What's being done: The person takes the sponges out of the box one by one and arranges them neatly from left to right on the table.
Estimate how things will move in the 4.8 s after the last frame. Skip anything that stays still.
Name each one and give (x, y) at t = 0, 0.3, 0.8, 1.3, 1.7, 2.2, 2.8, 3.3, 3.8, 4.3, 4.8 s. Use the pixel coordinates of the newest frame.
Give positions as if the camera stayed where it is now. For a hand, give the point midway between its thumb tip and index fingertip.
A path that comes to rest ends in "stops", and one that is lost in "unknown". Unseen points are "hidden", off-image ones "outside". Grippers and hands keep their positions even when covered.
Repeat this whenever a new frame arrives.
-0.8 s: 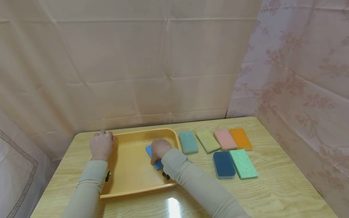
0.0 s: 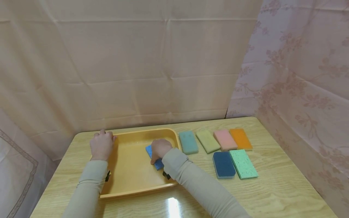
bright blue sponge: (155, 157) (155, 158) (156, 157) (155, 156) (155, 153) (156, 149) (164, 143) (178, 142) (185, 143) (193, 149) (198, 161)
right hand: (155, 158) (155, 158) (154, 153) (154, 151) (155, 150) (155, 145) (163, 139) (176, 138) (184, 138) (192, 143) (197, 155)

